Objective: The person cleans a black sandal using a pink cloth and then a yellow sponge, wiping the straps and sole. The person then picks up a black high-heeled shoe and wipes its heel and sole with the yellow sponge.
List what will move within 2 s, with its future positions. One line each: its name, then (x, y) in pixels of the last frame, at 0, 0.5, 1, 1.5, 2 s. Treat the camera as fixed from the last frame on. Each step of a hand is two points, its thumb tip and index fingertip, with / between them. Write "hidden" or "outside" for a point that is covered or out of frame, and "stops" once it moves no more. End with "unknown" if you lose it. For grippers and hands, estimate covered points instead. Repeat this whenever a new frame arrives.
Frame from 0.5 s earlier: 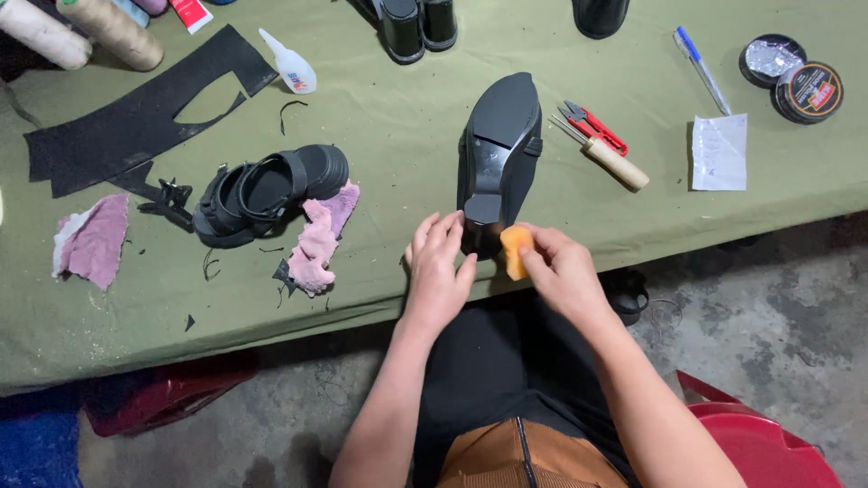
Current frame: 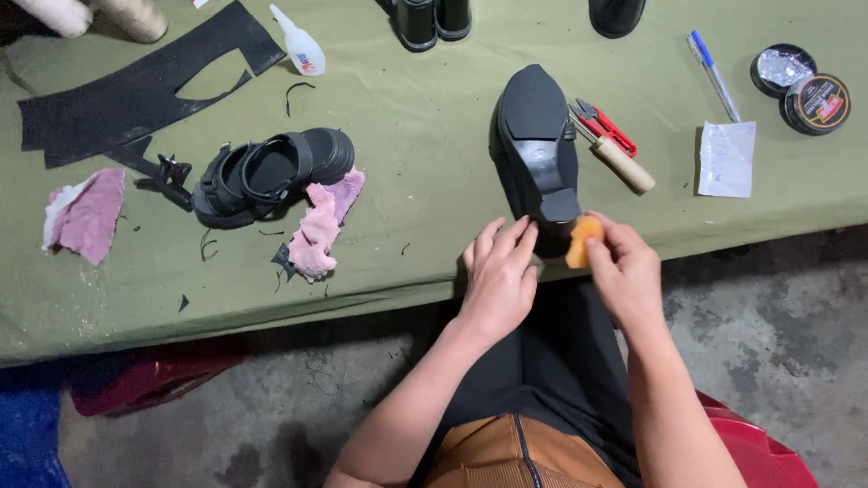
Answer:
yellow sponge: (583, 240) (525, 278) (501, 209) (513, 200) (532, 271)
left hand: (526, 269)/(527, 223) (490, 170)/(520, 139) (493, 163)/(518, 146) (495, 171)/(518, 149) (497, 175)/(517, 149)
right hand: (590, 243)/(585, 217) (542, 294)/(528, 286) (494, 240)/(487, 224) (502, 229)/(505, 215) (538, 295)/(538, 291)

